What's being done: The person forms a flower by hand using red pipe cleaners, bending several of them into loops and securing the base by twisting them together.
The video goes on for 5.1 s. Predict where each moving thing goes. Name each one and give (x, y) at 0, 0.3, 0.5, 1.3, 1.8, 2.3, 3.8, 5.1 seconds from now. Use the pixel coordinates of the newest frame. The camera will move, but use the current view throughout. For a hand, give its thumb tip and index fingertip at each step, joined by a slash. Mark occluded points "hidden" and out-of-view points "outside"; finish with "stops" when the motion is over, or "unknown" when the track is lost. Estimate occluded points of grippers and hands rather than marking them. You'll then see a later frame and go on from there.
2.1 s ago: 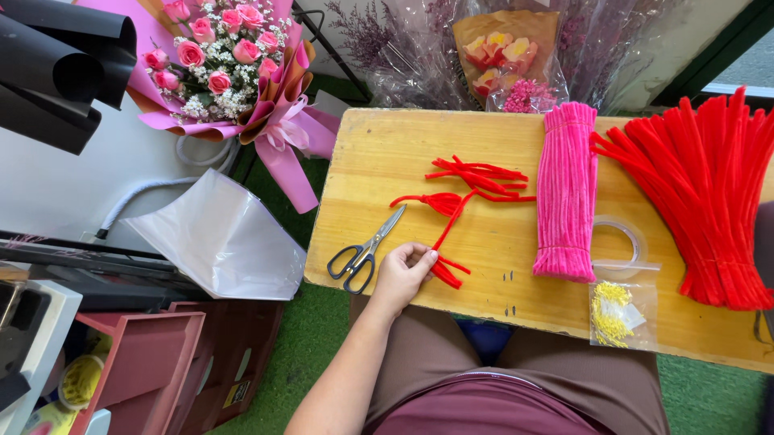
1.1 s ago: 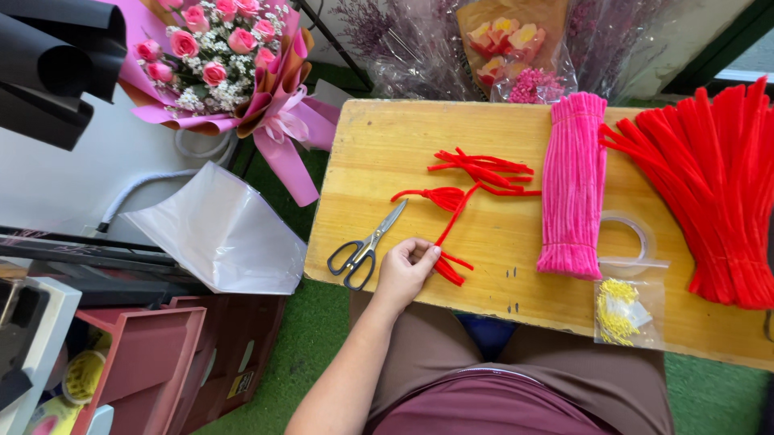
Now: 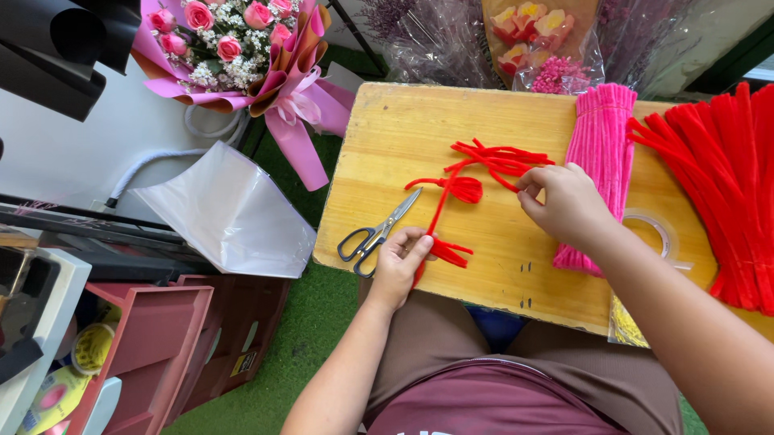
long red pipe cleaner with fringe strands: (434, 240) (428, 238) (436, 237) (510, 211) (533, 219) (535, 224) (534, 242) (534, 251)
short red pipe cleaner piece: (513, 187) (529, 189) (540, 191) (569, 184) (551, 190) (559, 192) (561, 203) (562, 216)
left hand: (431, 238)/(433, 233) (423, 236)/(427, 232) (431, 234)/(432, 228) (513, 200)/(520, 197) (543, 204)/(548, 197) (549, 207)/(552, 203) (562, 227)/(552, 223) (546, 232)/(556, 222)
right hand: (522, 197)/(523, 193) (537, 200)/(532, 190) (542, 198)/(538, 186) (577, 213)/(581, 174) (558, 207)/(578, 189) (568, 208)/(609, 190) (567, 219)/(579, 201) (575, 243)/(572, 227)

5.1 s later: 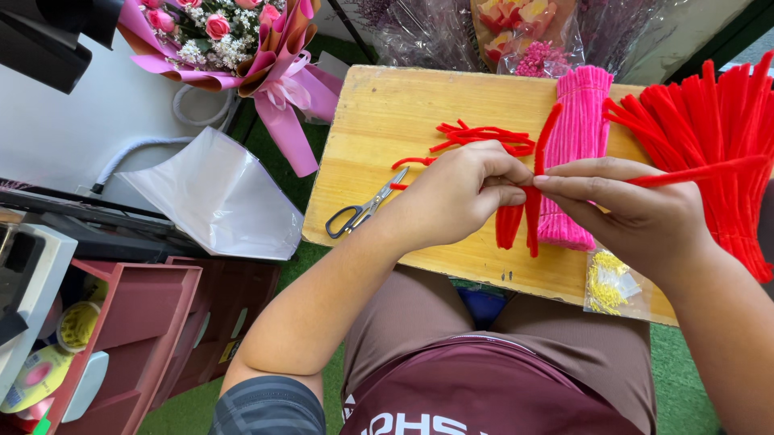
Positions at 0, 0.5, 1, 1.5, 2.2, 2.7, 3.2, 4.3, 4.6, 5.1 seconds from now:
long red pipe cleaner with fringe strands: (510, 213) (518, 218) (511, 224) (507, 224) (503, 226) (506, 225) (571, 195) (503, 232) (506, 239) (598, 218)
short red pipe cleaner piece: (537, 179) (540, 180) (533, 180) (536, 182) (531, 182) (537, 184) (538, 216) (547, 227) (547, 238) (561, 198)
left hand: (522, 196)/(532, 186) (543, 200)/(536, 192) (534, 199)/(530, 203) (536, 205)/(533, 204) (534, 204)/(535, 205) (537, 205)/(535, 205) (537, 201)/(526, 200) (530, 212)/(530, 206) (537, 218)/(537, 216) (539, 219)/(534, 218)
right hand: (549, 203)/(545, 187) (551, 204)/(548, 185) (549, 199)/(542, 178) (541, 190)/(542, 184) (543, 201)/(532, 191) (551, 199)/(544, 191) (542, 207)/(548, 191) (556, 221)/(551, 210) (562, 217)/(551, 208) (552, 227)/(557, 214)

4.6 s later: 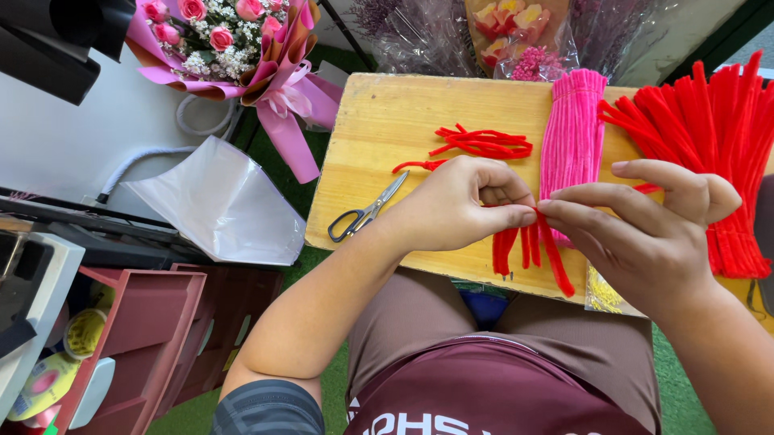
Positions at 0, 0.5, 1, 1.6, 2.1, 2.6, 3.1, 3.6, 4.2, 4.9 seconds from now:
long red pipe cleaner with fringe strands: (505, 238) (594, 216) (500, 239) (517, 208) (509, 223) (513, 202) (513, 202) (509, 199) (499, 192) (524, 204)
short red pipe cleaner piece: (545, 236) (558, 196) (542, 191) (536, 201) (538, 218) (544, 193) (538, 193) (534, 191) (527, 191) (560, 206)
left hand: (535, 217)/(535, 215) (537, 217)/(532, 216) (530, 217)/(531, 214) (529, 204)/(518, 207) (524, 205)/(520, 202) (522, 184)/(516, 180) (520, 175)/(517, 176) (518, 171)/(512, 176) (505, 167)/(500, 171) (519, 177)/(523, 172)
right hand: (559, 215)/(548, 206) (550, 226)/(555, 213) (560, 204)/(541, 199) (541, 202)/(548, 200) (541, 207)/(543, 200) (553, 215)/(569, 187) (549, 208)/(552, 197) (552, 202)/(542, 184) (619, 195)/(620, 201) (528, 220)/(534, 205)

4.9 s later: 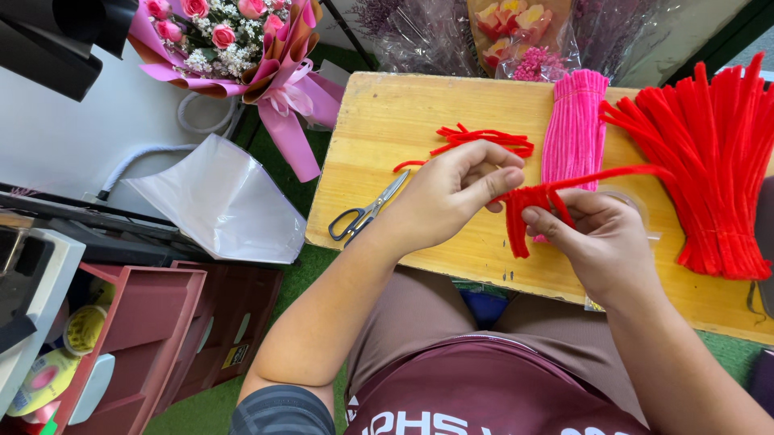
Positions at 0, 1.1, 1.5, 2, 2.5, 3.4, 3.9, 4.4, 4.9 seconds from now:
long red pipe cleaner with fringe strands: (524, 203) (523, 202) (528, 189) (529, 184) (534, 202) (524, 216) (530, 206) (528, 207) (519, 212)
left hand: (518, 175)/(523, 171) (505, 184)/(522, 184) (516, 184)/(515, 163) (511, 182)/(511, 169) (520, 194)/(525, 187) (520, 203)/(528, 203) (523, 201)/(525, 190) (526, 198)/(527, 184) (519, 186)/(521, 182)
right hand: (527, 219)/(534, 204) (543, 204)/(534, 198) (534, 198)/(530, 180) (565, 216)/(573, 183) (538, 209)/(535, 198) (538, 211)/(540, 209) (539, 216)/(540, 196) (526, 226)/(532, 201) (529, 211)/(526, 197)

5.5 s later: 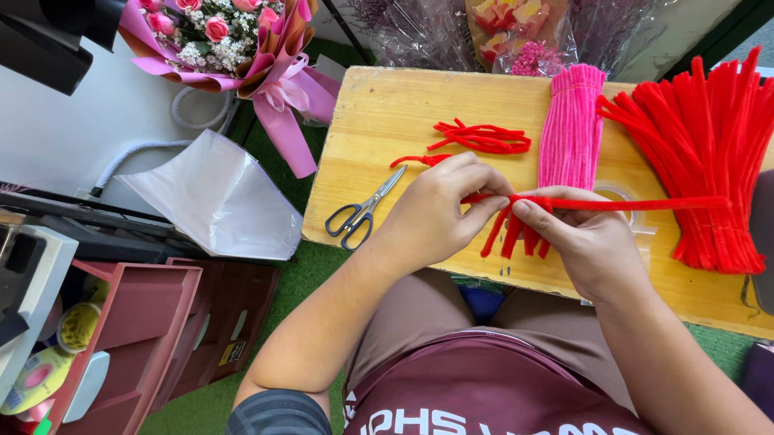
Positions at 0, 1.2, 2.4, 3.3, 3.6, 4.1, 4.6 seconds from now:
long red pipe cleaner with fringe strands: (515, 213) (524, 215) (518, 216) (500, 242) (502, 257) (481, 229) (501, 235)
left hand: (501, 199)/(505, 197) (508, 195)/(495, 204) (516, 205)/(517, 196) (505, 225)/(500, 229) (510, 241)/(502, 247) (480, 212)/(474, 218) (511, 221)/(515, 208)
right hand: (518, 208)/(516, 203) (525, 202)/(532, 202) (498, 222)/(528, 169) (515, 221)/(525, 231) (520, 235)/(530, 249) (573, 220)/(587, 238) (516, 249)/(512, 214)

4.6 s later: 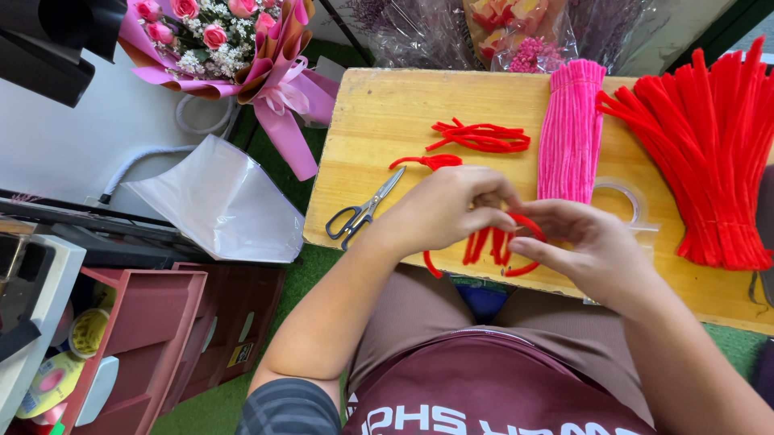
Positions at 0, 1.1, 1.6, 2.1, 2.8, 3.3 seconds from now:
long red pipe cleaner with fringe strands: (499, 236) (514, 216) (526, 215) (525, 214) (528, 211) (520, 209)
left hand: (509, 222)/(513, 208) (501, 207)/(501, 199) (502, 227)/(505, 214) (500, 233)/(501, 219) (513, 237)/(504, 239) (507, 230)/(504, 226)
right hand: (515, 250)/(511, 215) (512, 214)/(512, 207) (517, 208)/(522, 205) (518, 206)/(522, 205) stops

